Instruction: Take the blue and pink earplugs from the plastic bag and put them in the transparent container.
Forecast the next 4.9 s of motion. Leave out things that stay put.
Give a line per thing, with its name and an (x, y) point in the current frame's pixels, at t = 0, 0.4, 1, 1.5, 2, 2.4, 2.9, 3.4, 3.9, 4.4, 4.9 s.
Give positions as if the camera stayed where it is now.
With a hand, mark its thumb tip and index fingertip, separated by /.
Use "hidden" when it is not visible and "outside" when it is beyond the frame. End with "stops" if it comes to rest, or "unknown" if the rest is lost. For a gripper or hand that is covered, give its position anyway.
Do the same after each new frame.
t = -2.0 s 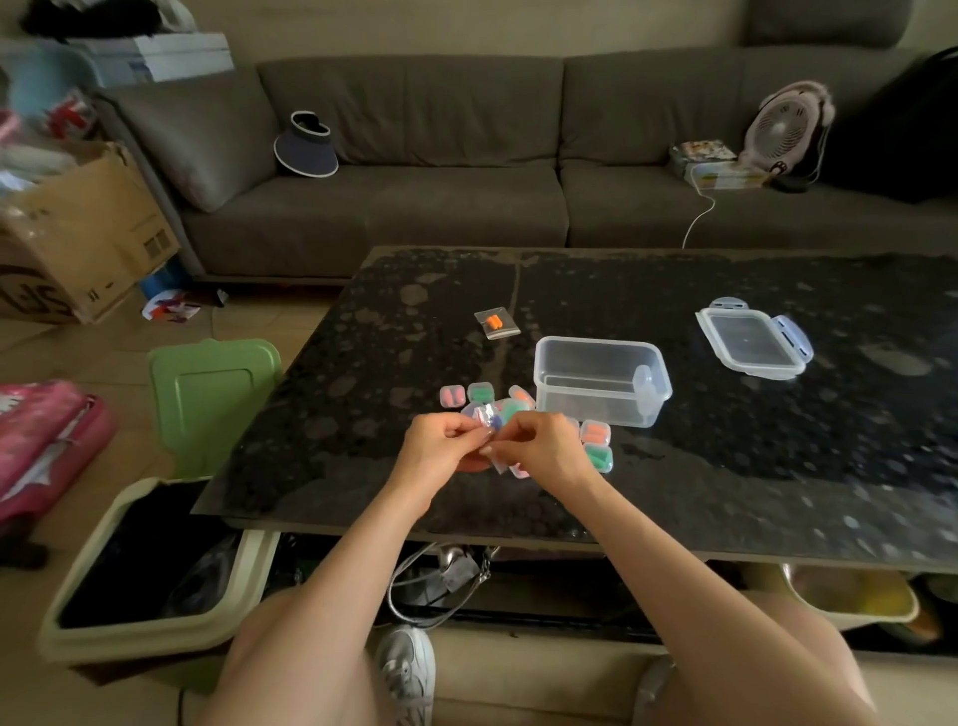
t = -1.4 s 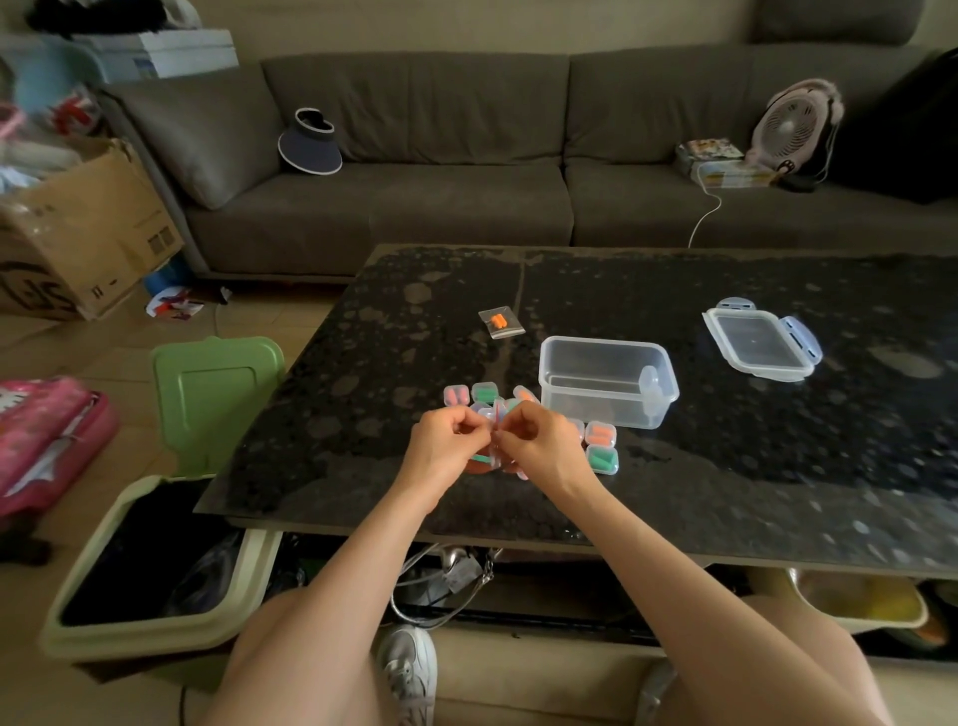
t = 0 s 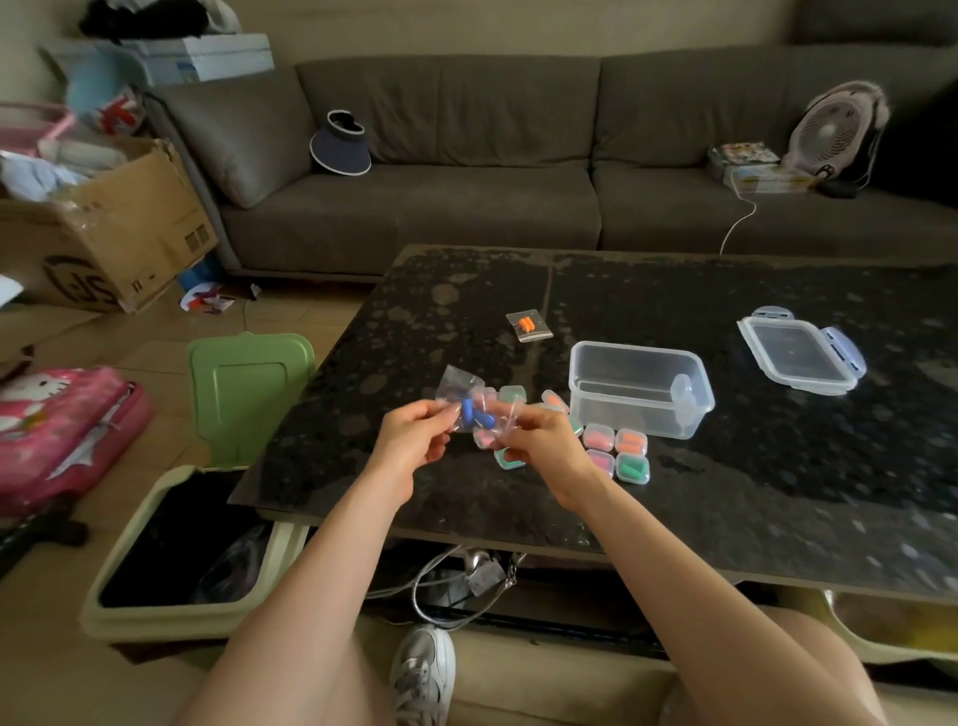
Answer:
clear plastic zip bag: (479, 404) (480, 418) (454, 413) (440, 420) stops
blue foam earplug: (467, 410) (482, 423) (515, 421) (514, 421) (539, 407) (560, 396) (555, 397) (523, 393) (479, 442) (472, 459) (473, 460)
blue foam earplug: (485, 421) (492, 426) (523, 418) (522, 418) (549, 410) (570, 403) (555, 401) (535, 424) (516, 447) (498, 468) (498, 468)
small clear earplug case: (683, 389) (683, 389) (683, 389) (683, 389) (683, 389) (660, 379) (631, 367) (601, 354) (538, 426) (516, 439) (507, 432)
left hand: (457, 410)/(459, 408) (471, 433)/(477, 428) (444, 419)/(446, 426) (431, 416)/(412, 399) (552, 408)/(542, 408) (560, 393)/(556, 389) (545, 388)/(556, 385) (531, 392)/(535, 390) (492, 447)/(493, 446) (486, 470)/(480, 441) (524, 449)/(513, 413)
right hand: (490, 433)/(480, 422) (486, 434)/(489, 427) (514, 420)/(517, 414) (514, 420)/(519, 413) (545, 415)/(554, 412) (676, 378)/(666, 381) (666, 378)/(668, 369) (611, 353)/(600, 325) (534, 425)/(539, 414) (521, 438)/(524, 420) (513, 432)/(521, 418)

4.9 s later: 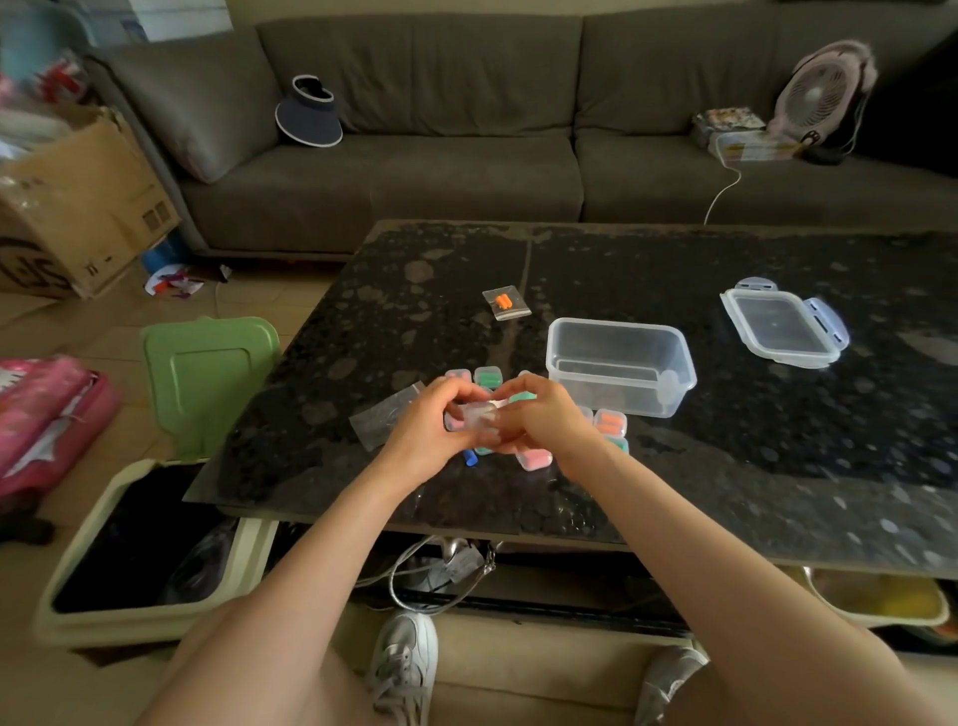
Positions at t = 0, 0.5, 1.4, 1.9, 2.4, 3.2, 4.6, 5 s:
blue foam earplug: (444, 448) (444, 450) (444, 450) (444, 450) (444, 450) (444, 450) (487, 399) (488, 400)
small clear earplug case: (477, 418) (462, 389) (475, 405) (476, 392) (474, 397) (470, 385) (490, 401) (491, 402)
left hand: (497, 434)/(485, 397) (476, 393)/(472, 373) (482, 414)/(477, 388) (481, 390)/(488, 376) (483, 390)/(492, 380) (474, 393)/(469, 375) (448, 397)/(426, 402) (462, 446)/(455, 432)
right hand: (484, 417)/(493, 401) (475, 401)/(469, 370) (460, 398)/(481, 393) (465, 399)/(472, 371) (458, 420)/(467, 379) (474, 390)/(495, 354) (492, 408)/(506, 366) (491, 410)/(506, 365)

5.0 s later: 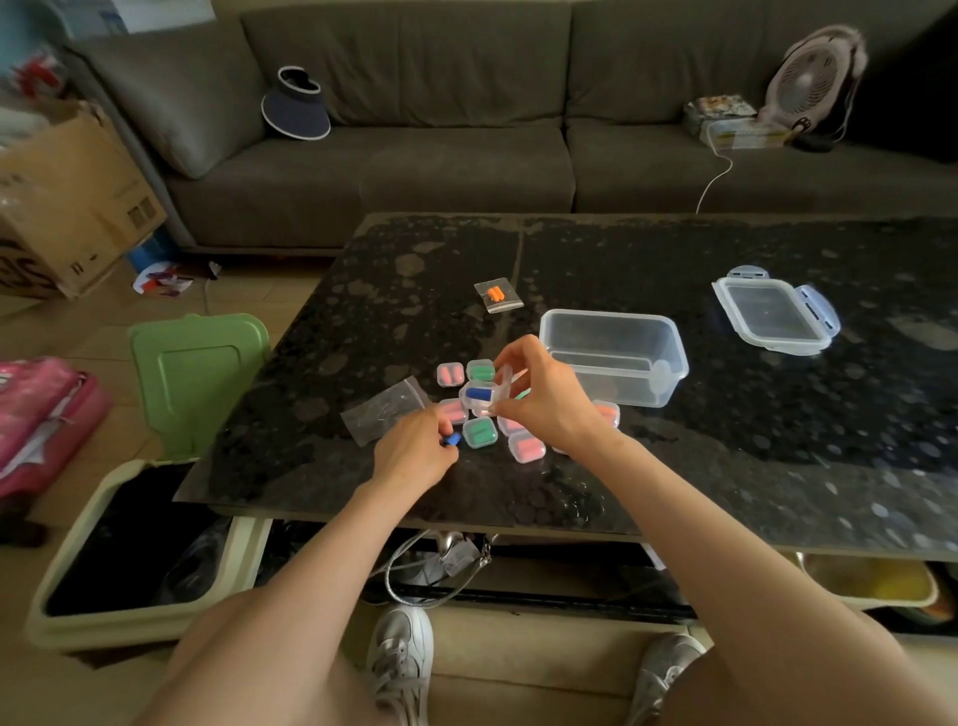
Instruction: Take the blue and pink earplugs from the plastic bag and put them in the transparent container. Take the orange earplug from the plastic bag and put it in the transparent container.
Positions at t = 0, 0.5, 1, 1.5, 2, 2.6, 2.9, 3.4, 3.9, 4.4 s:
clear plastic zip bag: (385, 412) (385, 412) (385, 412) (385, 412) (385, 412) (383, 405) (262, 399) hidden hidden hidden
blue foam earplug: (479, 394) (478, 396) (472, 388) (470, 397) (489, 416) stops
blue foam earplug: (452, 440) (472, 402) (470, 397) (469, 404) (487, 424) stops
small clear earplug case: (482, 395) (482, 396) (475, 391) (475, 400) (488, 420) stops
left hand: (455, 440)/(448, 426) (467, 403)/(461, 386) (457, 368)/(454, 380) (469, 378)/(459, 385) (486, 399)/(469, 402) (384, 417)/(375, 410) (273, 409)/(277, 407) (150, 527)/(143, 543) (263, 352)/(266, 346) (500, 321)/(495, 295)
right hand: (483, 403)/(497, 358) (479, 404)/(488, 360) (476, 397)/(485, 357) (500, 396)/(491, 351) (509, 394)/(504, 383) (461, 405)/(454, 408) (424, 418)/(419, 410) (368, 442)/(363, 435) (429, 386)/(422, 383) (511, 338)/(501, 334)

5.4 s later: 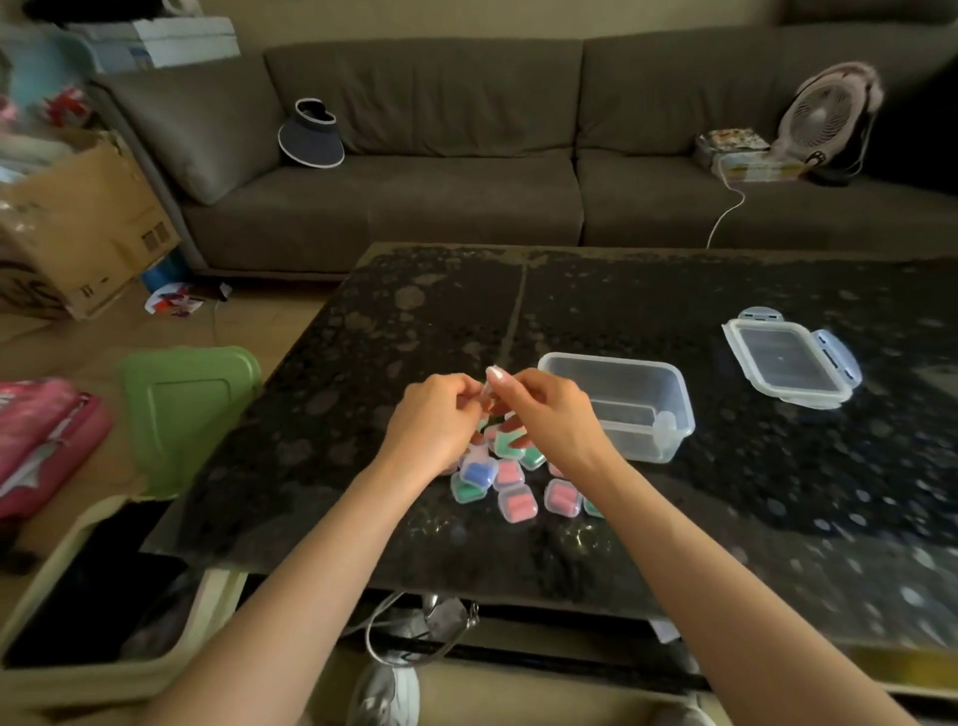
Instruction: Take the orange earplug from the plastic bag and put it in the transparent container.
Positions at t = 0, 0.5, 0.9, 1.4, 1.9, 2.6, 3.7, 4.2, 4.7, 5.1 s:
small clear plastic zip bag: (488, 395) (513, 410) (504, 416) (492, 410) (498, 395) (475, 423) (398, 486) (405, 495) (398, 482) (386, 480)
orange foam earplug: hidden hidden hidden hidden (488, 394) (458, 422) (386, 477) (400, 484) (414, 484) (422, 509)
orange foam earplug: hidden hidden hidden hidden (481, 399) (454, 426) hidden hidden hidden (392, 480)
left hand: (480, 388)/(483, 386) (506, 421)/(501, 425) (515, 418)/(499, 422) (492, 413)/(480, 422) (503, 453)/(496, 377) (495, 441)/(484, 401) (407, 496)/(413, 456) (415, 477)/(427, 441) (418, 479)/(418, 435) (401, 500)/(407, 442)
right hand: (489, 367)/(491, 399) (507, 402)/(511, 431) (504, 406)/(508, 434) (491, 406)/(492, 426) (496, 430)/(509, 420) (495, 420)/(483, 414) (427, 507)/(420, 511) (416, 506)/(418, 513) (423, 500)/(419, 497) (423, 501)/(424, 466)

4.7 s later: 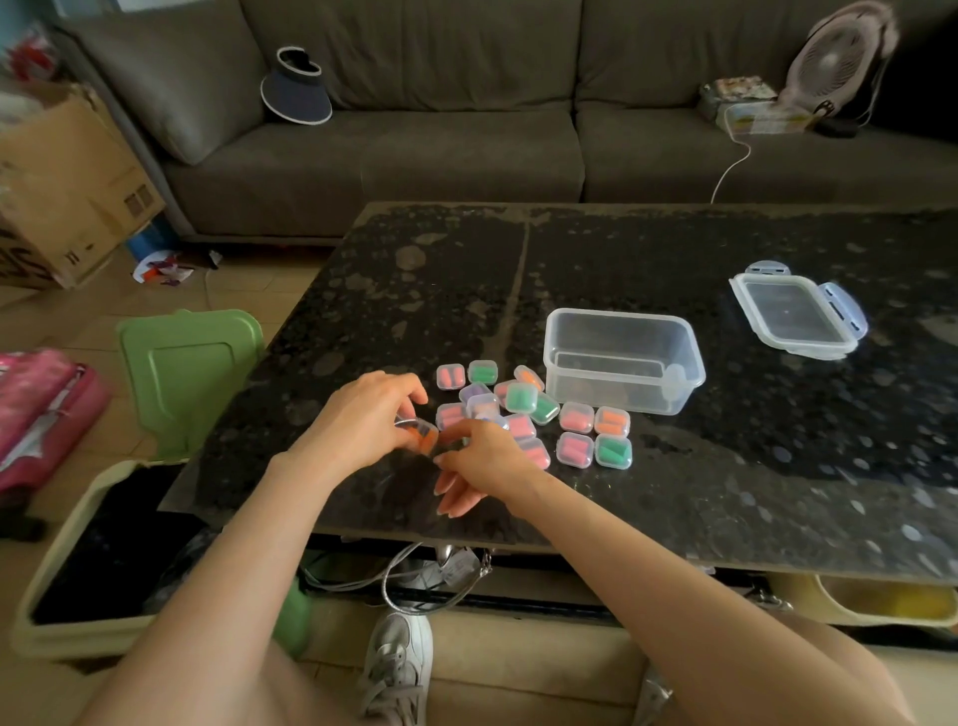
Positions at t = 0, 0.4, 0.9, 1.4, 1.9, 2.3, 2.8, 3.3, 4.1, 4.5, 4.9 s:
small clear plastic zip bag: (418, 434) (406, 432) (410, 433) (397, 417) (371, 437) stops
orange foam earplug: (428, 440) (438, 464) (438, 464) (438, 464) (451, 434) (499, 391) (537, 371) (516, 390) hidden hidden hidden
orange foam earplug: hidden (406, 437) (421, 439) (429, 441) (456, 428) (494, 394) (502, 384) (511, 373) hidden hidden hidden
small clear earplug case: (675, 379) (675, 379) (675, 379) (675, 379) (675, 379) (675, 379) hidden hidden (524, 364) (519, 379) (522, 385)
left hand: (431, 436)/(429, 393) (415, 457)/(418, 400) (424, 456)/(429, 408) (420, 439)/(413, 395) (470, 436)/(457, 413) (510, 395)/(502, 388) (543, 372)/(533, 372) (515, 365)/(513, 354) (524, 370)/(533, 377) (530, 383)/(540, 387) (534, 378)/(535, 390)
right hand: (436, 456)/(432, 454) (437, 458)/(435, 424) (425, 439)/(434, 441) (442, 438)/(443, 444) (468, 422)/(467, 422) (525, 366)/(532, 372) (656, 351)/(656, 346) (651, 349)/(654, 339) (532, 378)/(525, 356) (505, 401)/(500, 359) (504, 410)/(502, 364)

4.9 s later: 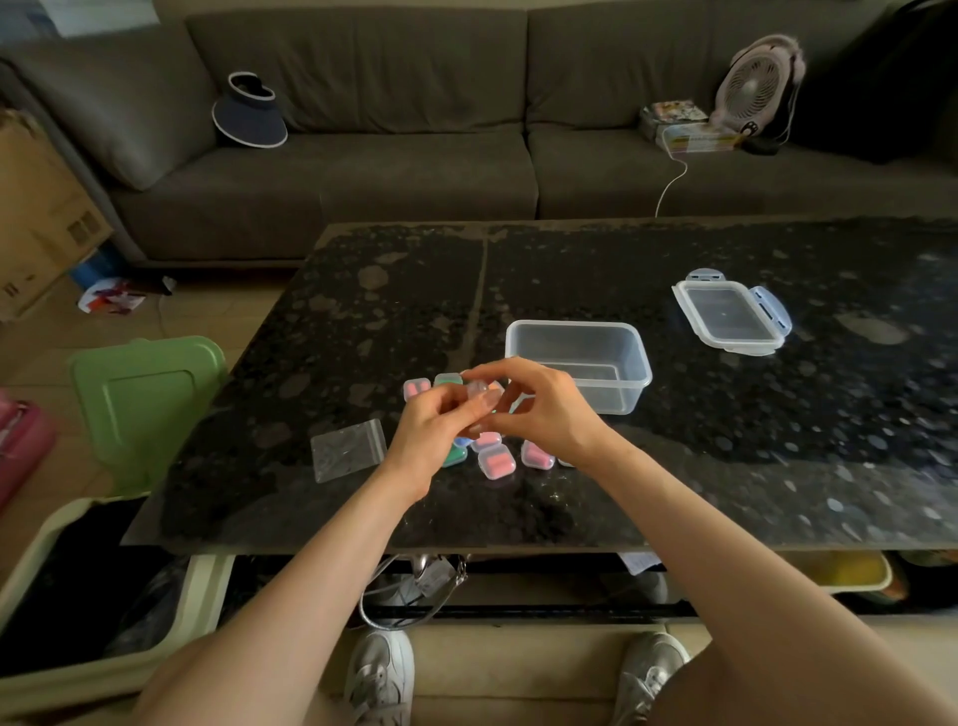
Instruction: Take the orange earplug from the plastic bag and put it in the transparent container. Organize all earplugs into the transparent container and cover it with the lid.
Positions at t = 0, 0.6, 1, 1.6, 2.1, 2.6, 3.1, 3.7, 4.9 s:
small clear plastic zip bag: (349, 451) (349, 451) (349, 451) (349, 451) (349, 451) (349, 451) (364, 436) (62, 434) hidden
orange foam earplug: hidden hidden (454, 379) (461, 392) (461, 390) (461, 389) (449, 406) (442, 408) hidden
orange foam earplug: hidden hidden (449, 373) (460, 386) (461, 384) (463, 382) (450, 400) (444, 401) hidden
small clear earplug case: (484, 394) (471, 385) (474, 400) (478, 384) (470, 395) (463, 386) (450, 403) (443, 405) (453, 404)
left hand: (494, 387)/(496, 398) (470, 382)/(483, 388) (450, 375)/(459, 360) (468, 384)/(471, 372) (469, 380)/(461, 391) (416, 380)/(396, 376) (378, 442)/(354, 422) (53, 380)/(51, 383) (440, 411)/(461, 380)
right hand: (468, 418)/(464, 375) (474, 395)/(491, 361) (479, 414)/(484, 374) (481, 396)/(488, 355) (467, 408)/(455, 350) (450, 387)/(460, 360) (445, 400)/(456, 379) (330, 436)/(328, 426) (451, 424)/(475, 403)

